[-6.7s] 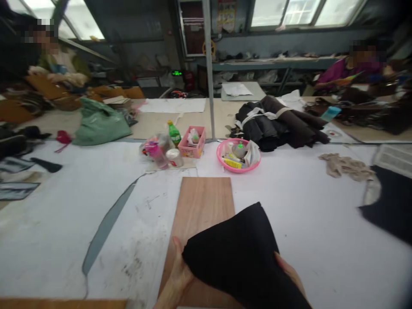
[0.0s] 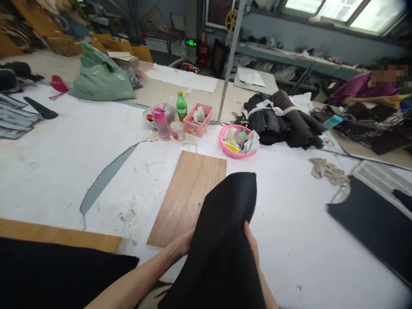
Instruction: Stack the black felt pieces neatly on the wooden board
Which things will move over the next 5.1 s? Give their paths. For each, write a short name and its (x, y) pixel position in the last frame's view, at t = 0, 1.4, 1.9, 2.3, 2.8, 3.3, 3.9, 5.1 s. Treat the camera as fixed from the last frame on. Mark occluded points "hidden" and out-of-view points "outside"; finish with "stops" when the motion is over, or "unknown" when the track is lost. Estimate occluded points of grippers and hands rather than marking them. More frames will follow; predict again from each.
stack of black felt pieces: (222, 251) (207, 223) (206, 222) (208, 219) (208, 218) (209, 220) (211, 216) (210, 222)

